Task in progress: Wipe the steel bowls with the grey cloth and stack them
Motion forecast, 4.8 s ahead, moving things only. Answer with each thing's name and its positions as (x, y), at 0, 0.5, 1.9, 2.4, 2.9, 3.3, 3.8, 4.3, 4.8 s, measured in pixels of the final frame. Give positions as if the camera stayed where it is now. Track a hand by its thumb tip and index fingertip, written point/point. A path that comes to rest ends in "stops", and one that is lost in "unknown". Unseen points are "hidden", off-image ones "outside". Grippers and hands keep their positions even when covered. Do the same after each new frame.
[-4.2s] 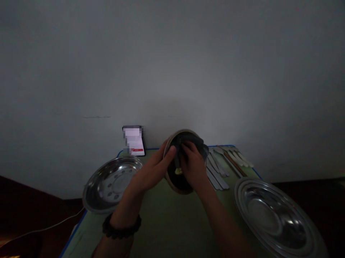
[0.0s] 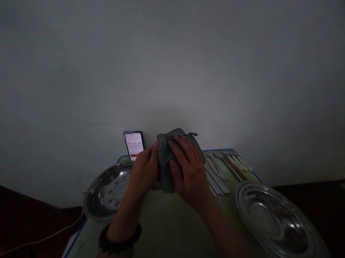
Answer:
small steel bowl: (174, 163) hidden (169, 162) (169, 163) (168, 140) (182, 142) (184, 160) (166, 140) (174, 135)
grey cloth: (177, 154) (194, 145) (192, 152) (188, 150) (184, 150) (180, 151) (197, 154) (191, 150) (197, 140)
right hand: (173, 162)/(169, 143) (196, 148)/(195, 138) (197, 149)/(189, 141) (193, 151)/(187, 141) unknown

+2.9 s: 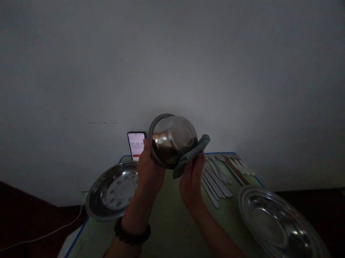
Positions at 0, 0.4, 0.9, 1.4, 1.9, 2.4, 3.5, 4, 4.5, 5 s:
small steel bowl: (173, 141) (187, 143) (190, 161) (171, 141) (179, 136) (175, 136) (182, 141) (180, 143) (193, 151) (178, 142)
grey cloth: (189, 152) (186, 152) (202, 156) (196, 152) (202, 142) (199, 144) (193, 153) (189, 156) (200, 167) (188, 165)
left hand: (149, 138)/(164, 135) (174, 146)/(177, 148) (177, 142)/(175, 170) (143, 139)/(156, 130) (153, 143)/(161, 132) (152, 138)/(164, 127) (171, 141)/(185, 141) (169, 140)/(182, 142) (184, 147)/(197, 153) (167, 142)/(180, 144)

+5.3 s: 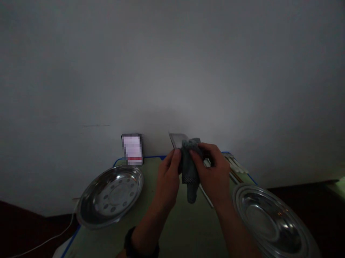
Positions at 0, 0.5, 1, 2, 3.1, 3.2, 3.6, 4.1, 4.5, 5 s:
small steel bowl: (181, 150) (181, 159) (179, 167) (165, 152) (182, 153) (182, 151) (174, 146) (173, 145) (177, 148) (187, 156)
grey cloth: (191, 167) (184, 148) (190, 151) (188, 152) (207, 151) (210, 151) (191, 155) (186, 155) (182, 155) (206, 157)
left hand: (180, 150)/(188, 155) (168, 148)/(171, 164) (170, 155)/(167, 173) (137, 143)/(151, 139) (160, 149)/(165, 172) (157, 145)/(164, 169) (152, 140)/(164, 165) (156, 144)/(164, 166) (167, 147)/(168, 171) (176, 155)/(177, 177)
right hand: (194, 151)/(196, 147) (194, 157)/(191, 139) (186, 159)/(185, 142) (188, 162)/(195, 140) (200, 158)/(211, 133) (203, 156)/(212, 134) (186, 167)/(199, 138) (184, 166)/(197, 136) (176, 169)/(188, 139) (208, 154)/(209, 136)

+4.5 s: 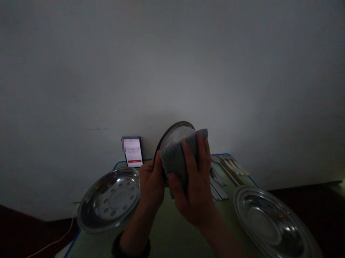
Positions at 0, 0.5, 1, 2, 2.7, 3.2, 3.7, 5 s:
small steel bowl: (177, 150) (186, 159) (186, 156) (185, 151) (180, 158) (170, 150) (180, 163) (167, 147)
grey cloth: (182, 158) (206, 159) (206, 158) (212, 153) (177, 158) (186, 159) (204, 149) (188, 160)
left hand: (167, 151)/(169, 174) (176, 158)/(177, 180) unknown
right hand: (176, 173)/(187, 142) (207, 156)/(208, 138) (206, 151)/(203, 140) (213, 148)/(208, 140) (164, 176)/(159, 157) (180, 172)/(188, 155) (206, 152)/(200, 137) (184, 165)/(196, 147)

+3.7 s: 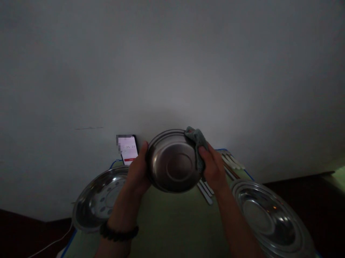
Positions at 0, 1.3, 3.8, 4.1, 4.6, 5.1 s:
small steel bowl: (175, 161) (162, 145) (162, 153) (172, 163) (173, 175) (173, 180)
grey cloth: (198, 145) (182, 157) (172, 162) (187, 157) (178, 165) (210, 151)
left hand: (148, 144)/(157, 151) (133, 144)/(146, 135) (132, 145)/(143, 149) (151, 142)/(163, 159) (169, 149)/(170, 171) (168, 158)/(163, 186)
right hand: (200, 148)/(193, 134) (178, 162)/(190, 143) (168, 170)/(171, 147) (189, 151)/(189, 134) (176, 163)/(174, 145) (215, 146)/(200, 142)

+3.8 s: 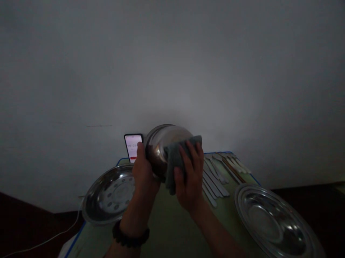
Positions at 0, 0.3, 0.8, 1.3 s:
small steel bowl: (169, 152) (180, 163) (181, 173) (182, 179)
grey cloth: (181, 161) (195, 157) (187, 164) (219, 152)
left hand: (141, 142)/(151, 147) (160, 140)/(170, 158) (178, 148)/(178, 170) (178, 157)/(172, 183)
right hand: (176, 168)/(180, 146) (197, 151)/(197, 134) (185, 162)/(183, 145) (225, 147)/(209, 143)

